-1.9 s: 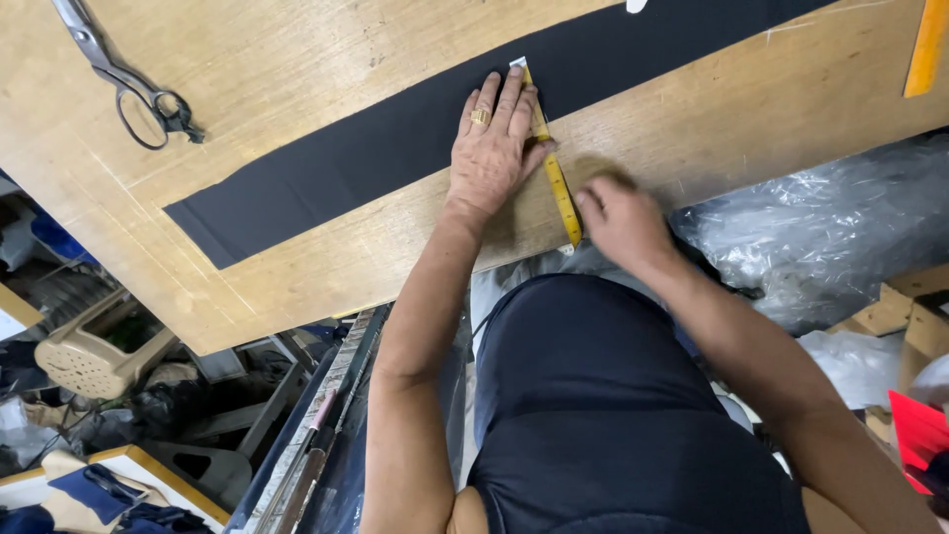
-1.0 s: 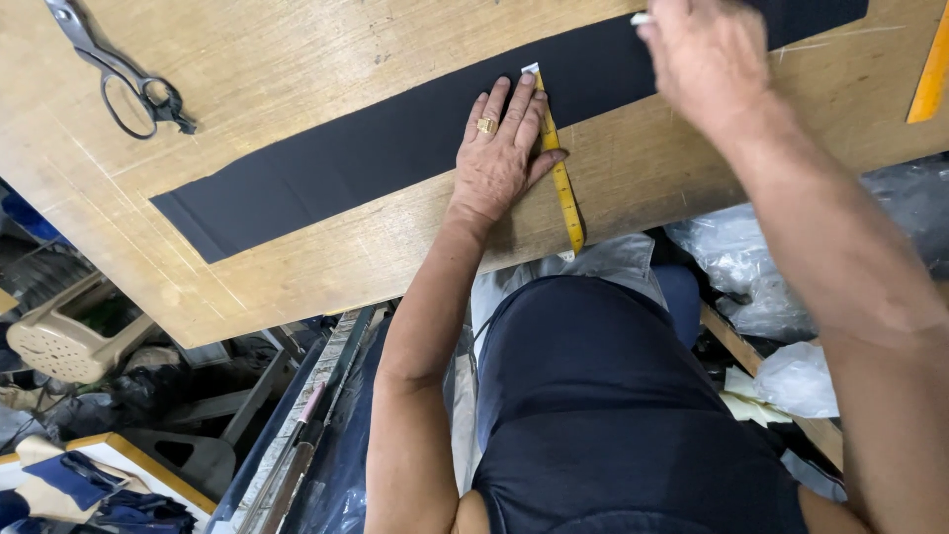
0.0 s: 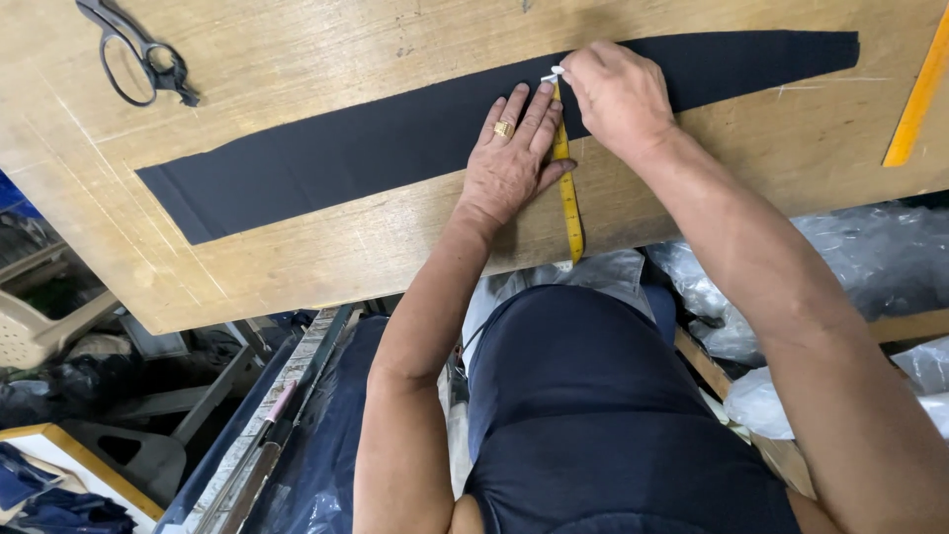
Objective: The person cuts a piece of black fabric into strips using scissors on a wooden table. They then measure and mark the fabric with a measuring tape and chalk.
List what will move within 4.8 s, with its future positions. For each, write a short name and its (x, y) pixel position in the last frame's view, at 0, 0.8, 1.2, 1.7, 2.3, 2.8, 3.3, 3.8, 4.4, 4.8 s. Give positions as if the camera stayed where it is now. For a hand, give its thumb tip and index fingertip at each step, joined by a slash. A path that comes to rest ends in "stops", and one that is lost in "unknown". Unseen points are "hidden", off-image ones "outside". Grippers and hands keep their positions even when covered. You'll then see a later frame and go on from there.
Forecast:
yellow measuring tape: (566, 175) (535, 186) (360, 230) (224, 259) (216, 262) (212, 260) (211, 261) (217, 257) (272, 283) (344, 246)
white tailor's chalk: (553, 77) (548, 207) (377, 257) (244, 275) (237, 263) (222, 251) (169, 192) (156, 197) (275, 306) (361, 298)
left hand: (577, 164)/(558, 103) (536, 171)/(513, 114) (363, 220)/(330, 178) (230, 253)/(194, 215) (222, 253)/(185, 215) (220, 253)/(185, 214) (221, 254)/(181, 213) (226, 252)/(186, 211) (274, 272)/(263, 246) (319, 221)/(317, 196)
right hand: (569, 68)/(573, 72) (551, 214)/(556, 204) (384, 261)/(388, 252) (247, 278)/(253, 267) (236, 264)/(247, 262) (226, 252)/(230, 247) (177, 188)/(182, 190) (195, 201)/(187, 205) (274, 300)/(275, 293) (370, 299)/(365, 290)

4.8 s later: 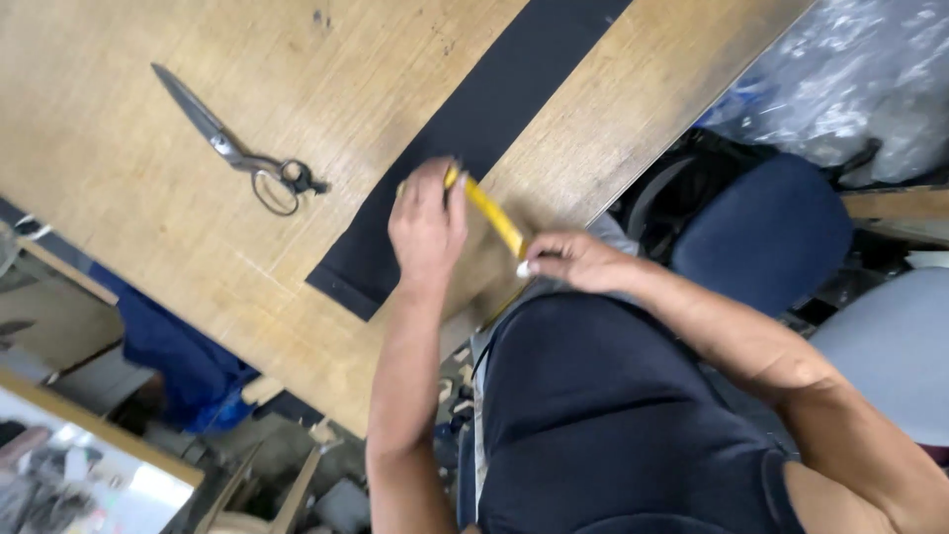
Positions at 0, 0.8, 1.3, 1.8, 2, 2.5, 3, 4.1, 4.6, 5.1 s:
yellow measuring tape: (489, 212) (523, 183) (532, 181) (535, 178) (534, 178) (533, 178) (533, 182) (541, 193) (603, 90) outside
white tailor's chalk: (523, 270) (598, 232) (600, 237) (554, 144) (506, 110) (471, 109) (469, 115) (557, 190) outside outside
left hand: (466, 175)/(453, 159) (522, 161)/(487, 137) (525, 161)/(492, 140) (525, 163)/(491, 141) (524, 165)/(490, 142) (523, 170)/(485, 131) (522, 174)/(484, 134) (526, 160)/(510, 148) (655, 166)/(646, 158) (638, 217)/(635, 227)
right hand: (532, 266)/(522, 263) (597, 230)/(597, 234) (598, 233)/(601, 237) (556, 143)/(562, 146) (513, 105)/(510, 106) (476, 103)/(481, 104) (480, 103)/(487, 105) (563, 181)/(555, 178) outside outside

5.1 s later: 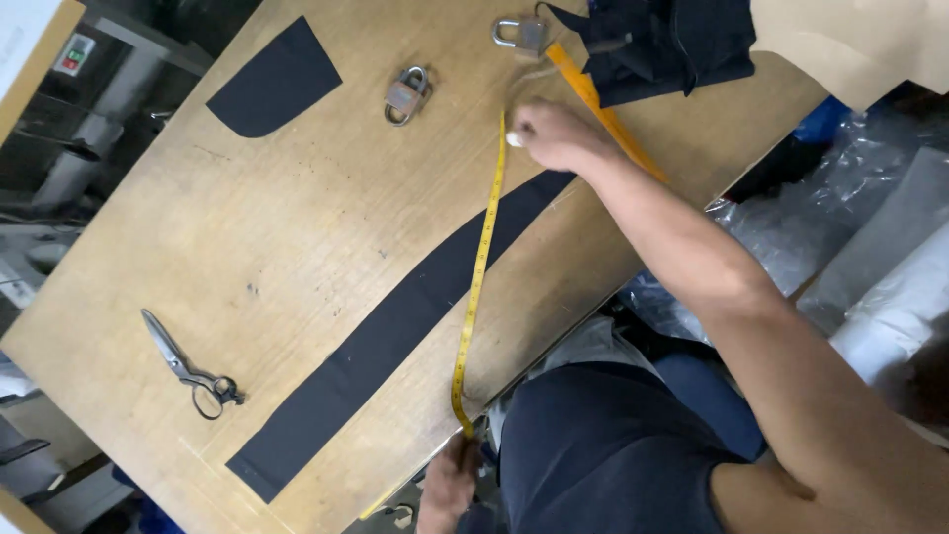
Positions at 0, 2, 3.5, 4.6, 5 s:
yellow measuring tape: (479, 274) (549, 78) hidden hidden hidden
white tailor's chalk: (515, 138) hidden (607, 308) (366, 416) (346, 433)
orange ruler: (601, 113) (601, 113) (600, 266) (412, 334) (410, 335)
left hand: (476, 446)/(477, 451) outside (455, 400)/(460, 376) (359, 420)/(367, 411) (341, 439)/(339, 429)
right hand: (512, 138)/(515, 147) (628, 29)/(629, 42) (604, 309)/(623, 308) (375, 410)/(375, 411) (390, 351)/(435, 311)

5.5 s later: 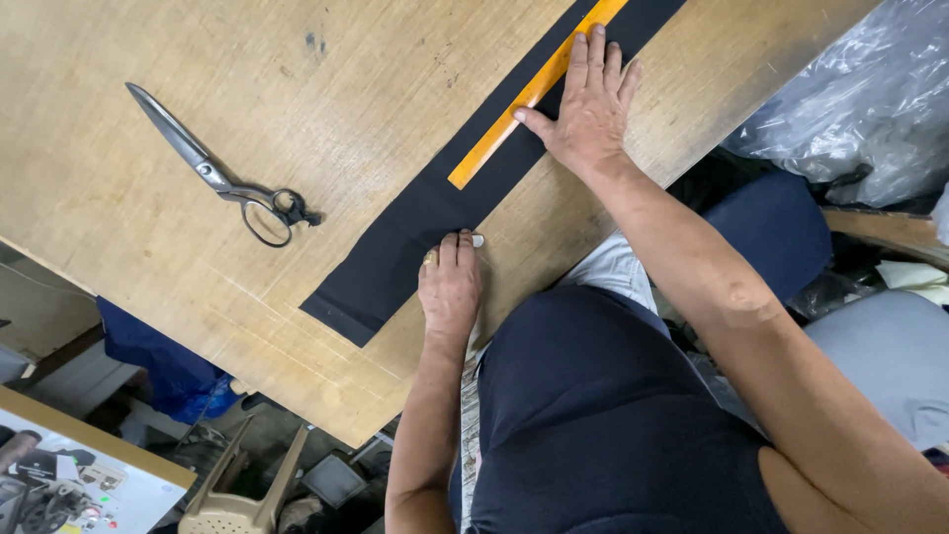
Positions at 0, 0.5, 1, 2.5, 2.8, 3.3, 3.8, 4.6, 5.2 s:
white tailor's chalk: (477, 240) (475, 240) (472, 240) (403, 258) (488, 266) (481, 284) (393, 353) (362, 351) (356, 349)
orange ruler: (540, 88) (529, 99) (523, 109) (523, 107) (538, 94) (521, 116) (418, 233) (391, 263) (397, 253)
left hand: (464, 249)/(464, 234) (461, 249)/(462, 236) (464, 249)/(459, 251) (386, 266)/(392, 272) (482, 274)/(480, 266) (476, 288)/(472, 293) (390, 365)/(387, 357) (356, 361)/(355, 351) (348, 360)/(351, 354)
right hand: (513, 111)/(581, 32) (513, 113)/(583, 36) (513, 116)/(584, 40) (512, 114)/(583, 37) (515, 119)/(584, 37) (514, 122)/(582, 46) (385, 260)/(449, 198) (370, 277)/(434, 217) (380, 270)/(435, 212)

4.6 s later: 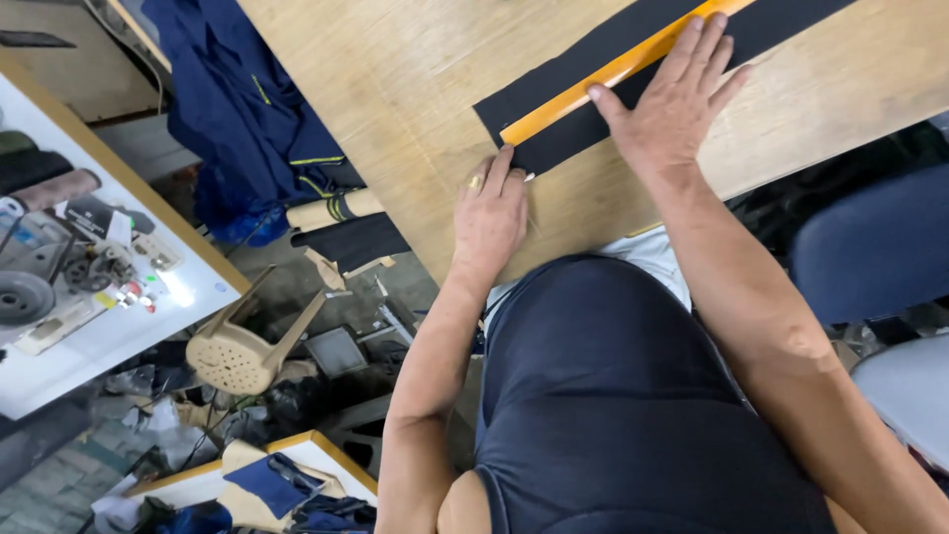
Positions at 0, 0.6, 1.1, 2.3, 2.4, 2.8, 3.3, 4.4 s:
white tailor's chalk: (529, 177) (521, 173) (522, 171) (520, 173) (520, 171) (570, 78) hidden hidden
orange ruler: (620, 68) (626, 61) (628, 58) (602, 77) (604, 75) (650, 49) (738, 4) hidden
left hand: (518, 186)/(520, 175) (508, 183)/(511, 178) (512, 176)/(512, 173) (511, 176)/(512, 171) (513, 177)/(513, 166) (563, 85)/(561, 80) outside (465, 57)/(459, 44)
right hand: (582, 81)/(702, 21) (587, 82)/(696, 20) (593, 77)/(703, 20) (580, 82)/(706, 22) (582, 84)/(706, 21) (580, 91)/(699, 22) (619, 80)/(689, 25) unknown

